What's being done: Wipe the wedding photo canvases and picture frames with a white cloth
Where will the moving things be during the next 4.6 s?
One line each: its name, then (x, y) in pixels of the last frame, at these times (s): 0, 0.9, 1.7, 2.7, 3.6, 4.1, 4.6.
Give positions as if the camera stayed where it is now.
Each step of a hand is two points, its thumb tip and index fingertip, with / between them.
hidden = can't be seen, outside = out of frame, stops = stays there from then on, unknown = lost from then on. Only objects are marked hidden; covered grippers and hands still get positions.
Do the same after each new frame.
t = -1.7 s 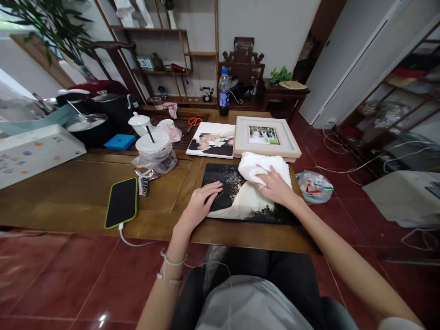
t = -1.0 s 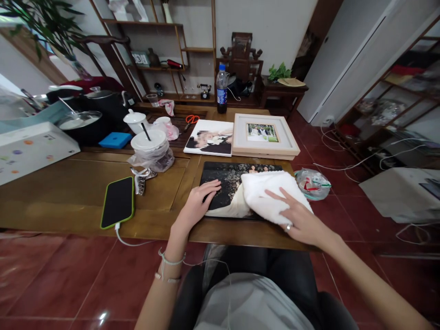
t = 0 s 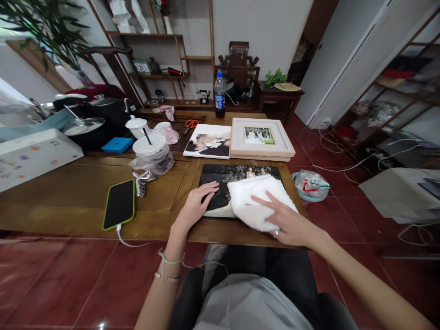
white cloth: (260, 202) (249, 210) (246, 206) (240, 210) (220, 168) (274, 174) (255, 203)
left hand: (214, 192)/(222, 190) (214, 192)/(222, 191) (213, 191)/(222, 188) (211, 191)/(216, 179) (216, 196)/(222, 189) stops
right hand: (274, 228)/(264, 230) (264, 243)/(246, 241) (247, 237)/(234, 234) (244, 244)/(227, 238) (213, 174)/(212, 174) (272, 179)/(269, 183) (266, 229)/(260, 231)

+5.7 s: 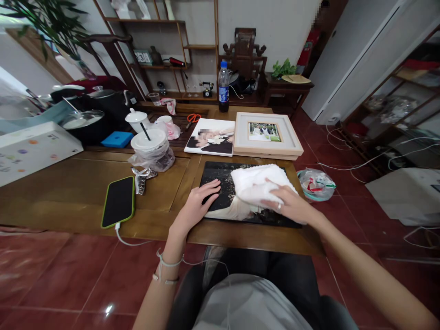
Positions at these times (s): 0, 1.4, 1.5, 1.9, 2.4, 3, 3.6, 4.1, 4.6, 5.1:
white cloth: (261, 185) (270, 169) (269, 179) (266, 212) (268, 171) (263, 201) (259, 180) (255, 185) (254, 180) (256, 185)
right hand: (263, 202)/(265, 207) (264, 180)/(263, 183) (264, 194)/(263, 197) (271, 244)/(263, 243) (260, 174)/(260, 177) (265, 225)/(264, 226) (254, 191)/(254, 193) (252, 199)/(255, 204) (248, 189)/(251, 194) (250, 191)/(253, 196)

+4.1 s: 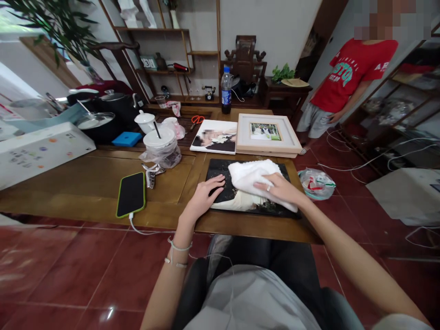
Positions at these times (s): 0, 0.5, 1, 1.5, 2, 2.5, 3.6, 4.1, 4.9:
white cloth: (257, 179) (256, 175) (258, 179) (252, 180) (256, 178) (235, 194) (230, 163) (232, 176) (234, 199)
left hand: (223, 189)/(228, 185) (223, 188)/(227, 185) (222, 189)/(227, 185) (222, 189)/(228, 185) (222, 189)/(227, 184) (209, 178)/(214, 165) (222, 187)/(226, 180) (221, 186)/(223, 173) (188, 176)/(193, 169)
right hand: (255, 191)/(257, 197) (251, 182)/(253, 188) (253, 184)/(254, 190) (248, 195)/(248, 198) (251, 185)/(252, 189) (234, 217)/(227, 223) (226, 163)/(227, 167) unknown

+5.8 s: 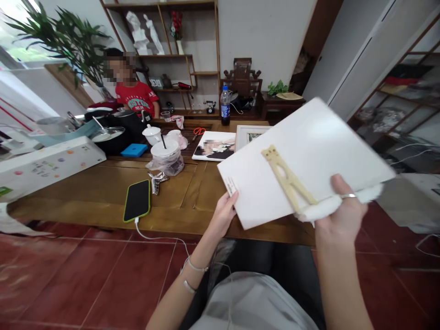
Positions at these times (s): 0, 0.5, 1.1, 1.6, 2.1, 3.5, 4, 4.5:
white cloth: (337, 204) (317, 205) (280, 186) (272, 184) (271, 183) (286, 212) (272, 175) (282, 213)
dark wedding photo canvas with white back and stand: (302, 165) (236, 186) (247, 204) (249, 199) (249, 195) (247, 192) stops
left hand: (237, 192)/(239, 188) (198, 185)/(200, 184) (215, 190)/(215, 191) (222, 199)/(211, 182) (222, 198)/(213, 180) (218, 191)/(220, 180) stops
right hand: (329, 177)/(347, 173) (344, 202)/(331, 197) (293, 206)/(288, 215) (280, 205)/(266, 203) (275, 203)/(262, 200) (296, 240)/(275, 238) (271, 193)/(262, 187) (292, 241)/(271, 236)

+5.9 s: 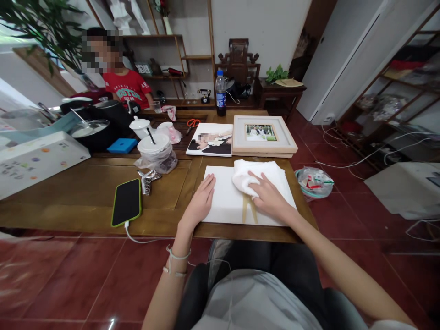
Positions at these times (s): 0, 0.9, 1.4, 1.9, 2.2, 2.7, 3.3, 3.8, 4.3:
white cloth: (260, 180) (249, 174) (248, 211) (239, 178) (244, 212) (227, 164) (286, 170) (276, 183) (279, 181)
right hand: (257, 197)/(244, 189) (243, 191)/(232, 181) (239, 237)/(229, 236) (226, 194)/(218, 190) (234, 234)/(228, 236) (222, 173)/(213, 170) (284, 179)/(277, 173) (279, 204)/(262, 198) (289, 201)/(275, 200)

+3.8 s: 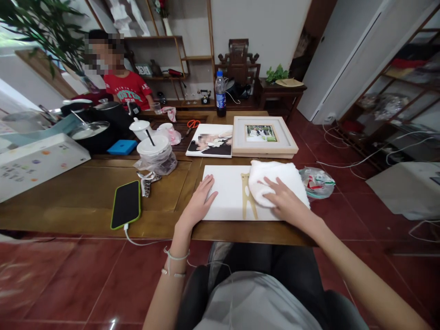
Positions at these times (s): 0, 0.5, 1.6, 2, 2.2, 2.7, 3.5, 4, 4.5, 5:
white cloth: (276, 184) (279, 183) (266, 173) (267, 188) (274, 217) (258, 174) (251, 204) (250, 178) (248, 200) (246, 181)
right hand: (280, 206)/(262, 200) (290, 203)/(275, 201) (267, 189)/(251, 181) (273, 213)/(254, 208) (287, 246)/(264, 246) (260, 185)/(249, 186) (271, 231)/(249, 229) (250, 199)/(235, 195) (266, 222)/(245, 218) (246, 202)/(233, 200)

